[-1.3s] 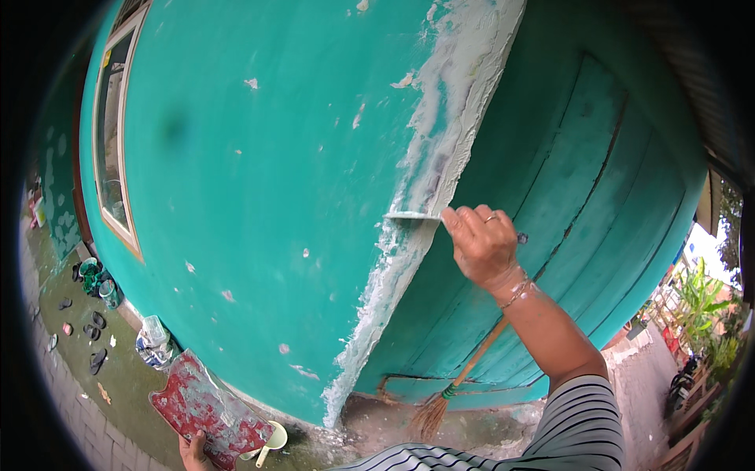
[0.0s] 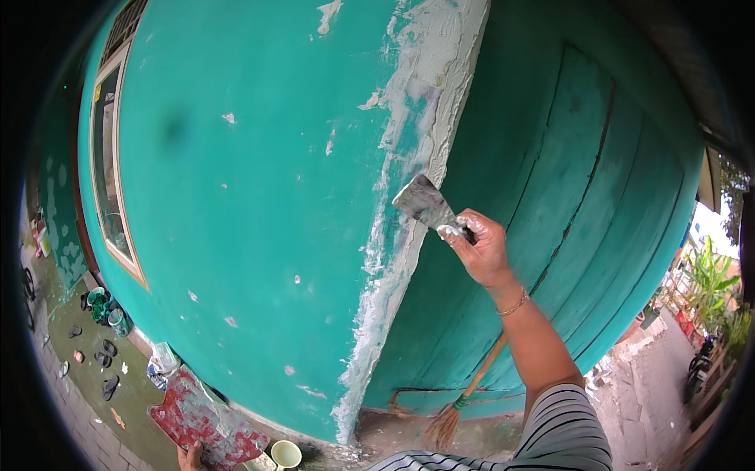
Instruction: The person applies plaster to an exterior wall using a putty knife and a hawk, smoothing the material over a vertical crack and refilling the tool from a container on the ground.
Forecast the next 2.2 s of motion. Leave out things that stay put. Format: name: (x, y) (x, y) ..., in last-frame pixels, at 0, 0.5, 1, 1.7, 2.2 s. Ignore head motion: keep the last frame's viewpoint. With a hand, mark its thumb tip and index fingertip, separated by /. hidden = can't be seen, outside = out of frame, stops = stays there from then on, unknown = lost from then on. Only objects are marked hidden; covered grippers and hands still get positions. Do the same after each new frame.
metal putty knife: (433, 210) (429, 227) (421, 297) (489, 74) (430, 265)
red plaster-smeared hawk board: (205, 422) (228, 416) (235, 421) (236, 415) (225, 419)
left hand: (199, 446)/(188, 423) (222, 437)/(211, 421) (230, 444)/(216, 421) (230, 438)/(217, 417) (223, 441)/(210, 420)
right hand: (442, 234)/(450, 232) (427, 236)/(428, 242) (446, 302)/(450, 294) (508, 97)/(520, 110) (457, 271)/(463, 264)

